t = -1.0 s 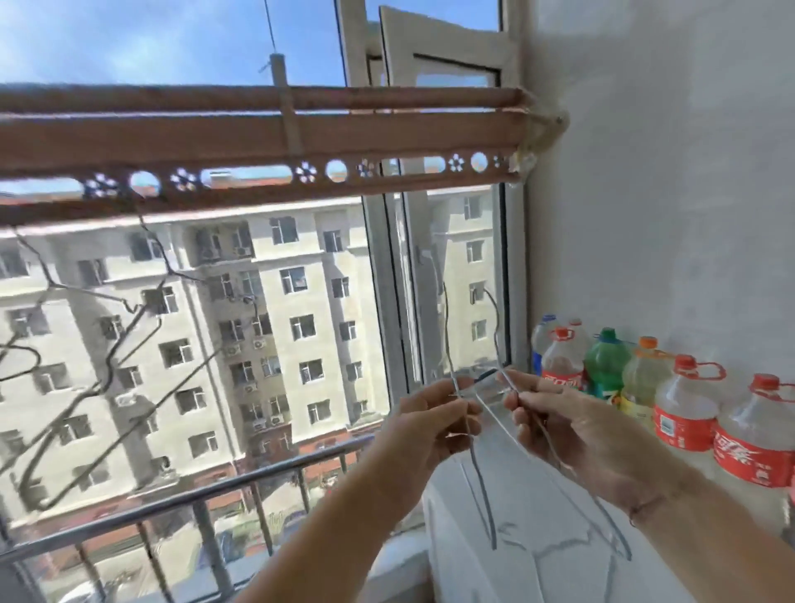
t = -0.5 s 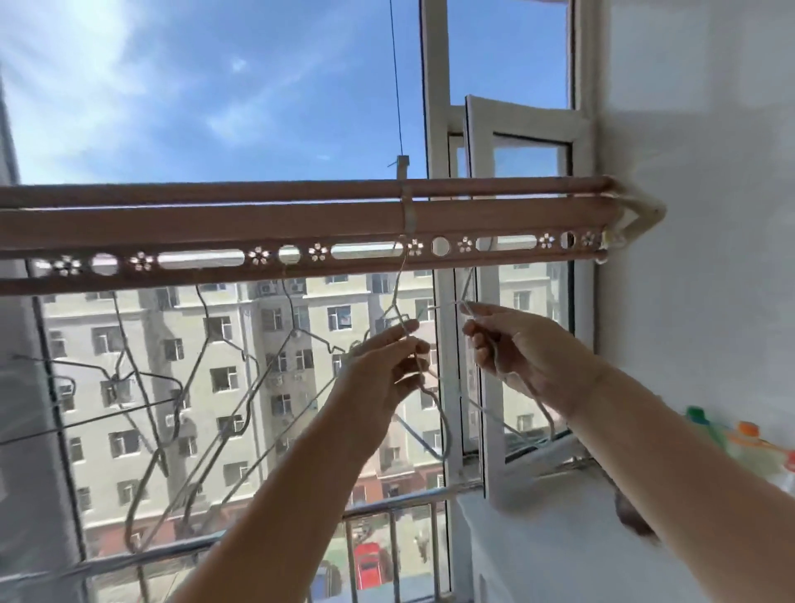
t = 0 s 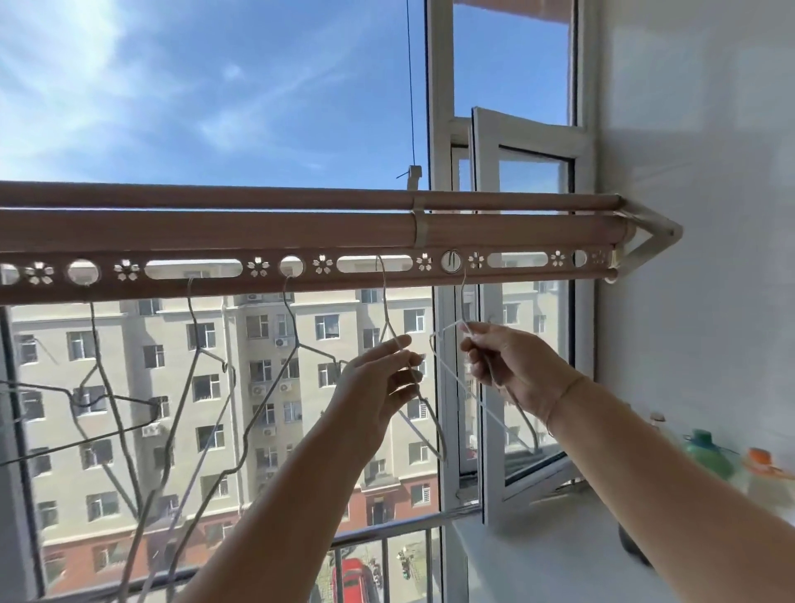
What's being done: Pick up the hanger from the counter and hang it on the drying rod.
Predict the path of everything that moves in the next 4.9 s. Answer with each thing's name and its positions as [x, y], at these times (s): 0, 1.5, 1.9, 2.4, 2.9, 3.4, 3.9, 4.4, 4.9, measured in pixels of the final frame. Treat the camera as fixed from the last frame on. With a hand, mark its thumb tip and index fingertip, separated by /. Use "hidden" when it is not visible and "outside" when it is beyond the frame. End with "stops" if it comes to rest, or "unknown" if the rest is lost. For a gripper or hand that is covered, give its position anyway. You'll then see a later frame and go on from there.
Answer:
left hand: [411, 358]/[418, 340] outside outside unknown
right hand: [469, 340]/[453, 325] outside unknown

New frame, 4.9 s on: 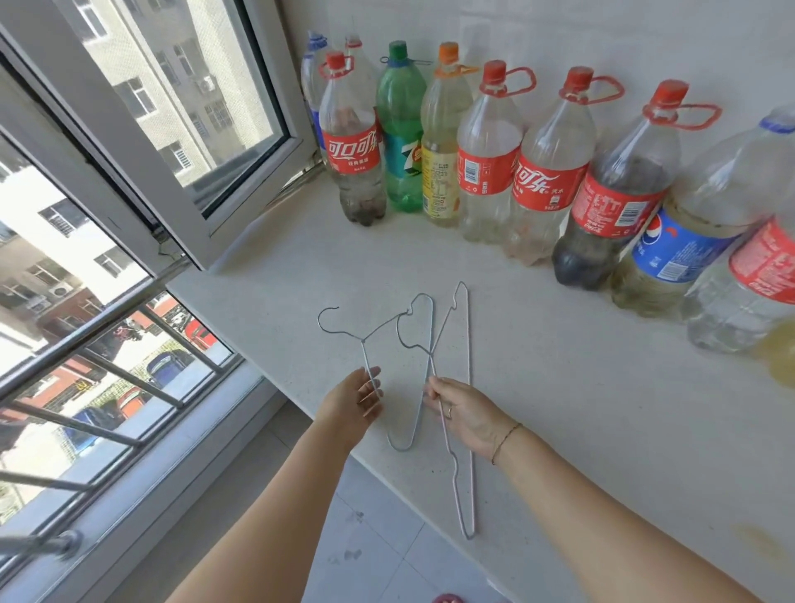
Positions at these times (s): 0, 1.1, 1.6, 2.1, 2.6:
pale pink wire hanger: [452, 392] [352, 268] hidden outside outside
small light blue wire hanger: [397, 363] [48, 290] hidden hidden hidden
left hand: [367, 373]/[382, 372] [93, 290]/[99, 199] unknown
right hand: [428, 378]/[434, 391] [326, 233]/[247, 175] unknown

